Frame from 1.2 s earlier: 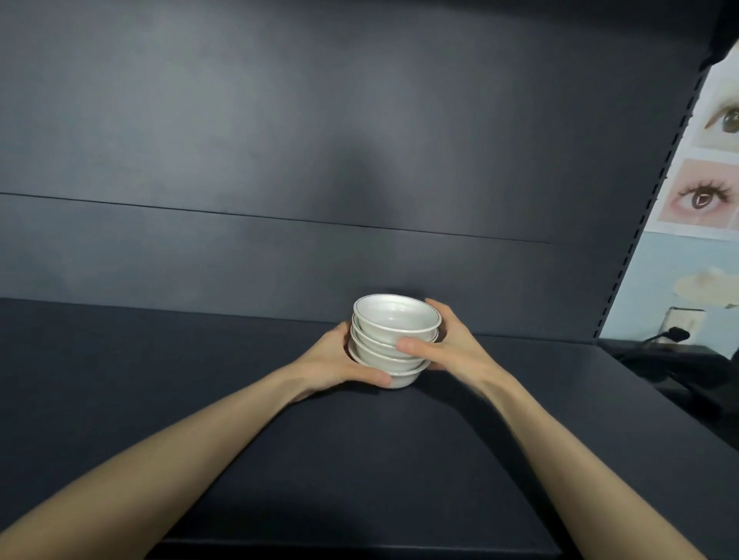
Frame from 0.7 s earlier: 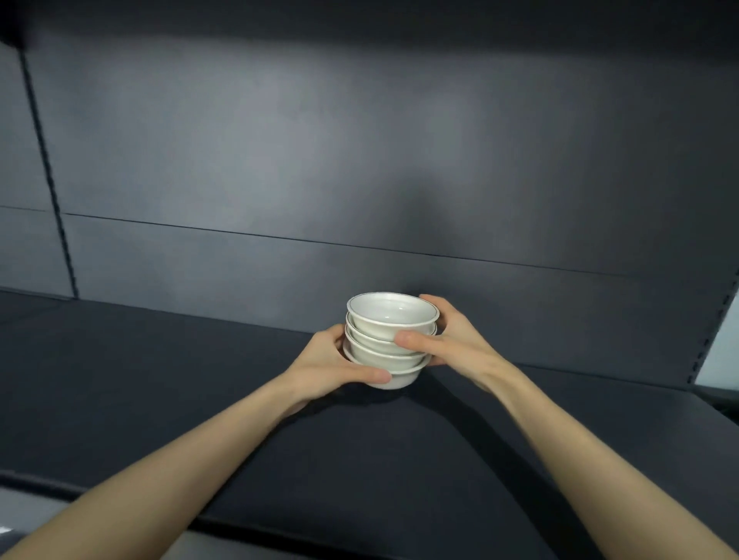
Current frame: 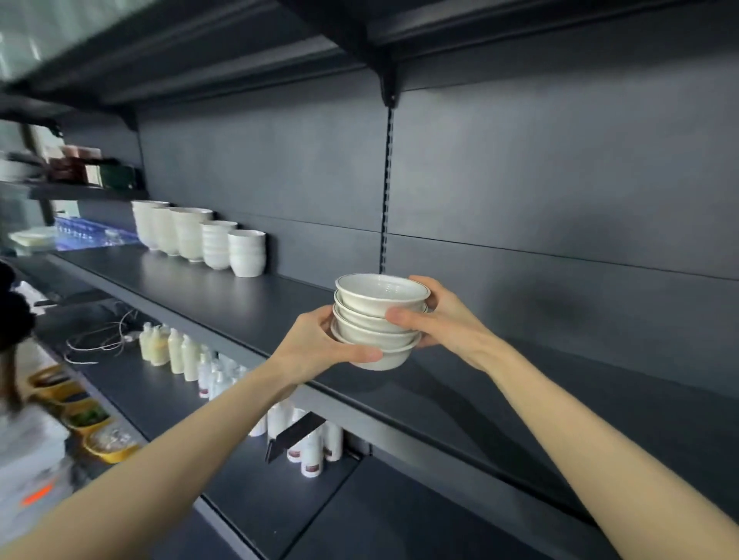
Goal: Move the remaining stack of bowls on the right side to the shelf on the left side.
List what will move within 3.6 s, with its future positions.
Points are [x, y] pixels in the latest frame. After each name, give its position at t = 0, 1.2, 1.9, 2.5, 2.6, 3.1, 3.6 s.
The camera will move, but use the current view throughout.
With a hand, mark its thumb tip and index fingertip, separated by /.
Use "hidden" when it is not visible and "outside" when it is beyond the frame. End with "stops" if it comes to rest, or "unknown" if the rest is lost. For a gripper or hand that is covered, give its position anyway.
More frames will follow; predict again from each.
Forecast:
stack of small white bowls: [379, 320] [250, 251] [264, 261] [271, 260] [272, 260] [271, 260] [259, 257]
left hand: [382, 357]/[367, 316] [241, 267]/[254, 252] [250, 274]/[270, 263] [263, 275]/[273, 264] [263, 275]/[274, 263] [261, 274]/[272, 262] [242, 265]/[251, 261]
right hand: [385, 309]/[397, 279] [247, 246]/[264, 233] [258, 259]/[279, 246] [263, 257]/[284, 246] [263, 257]/[285, 247] [261, 257]/[288, 248] [254, 252]/[277, 245]

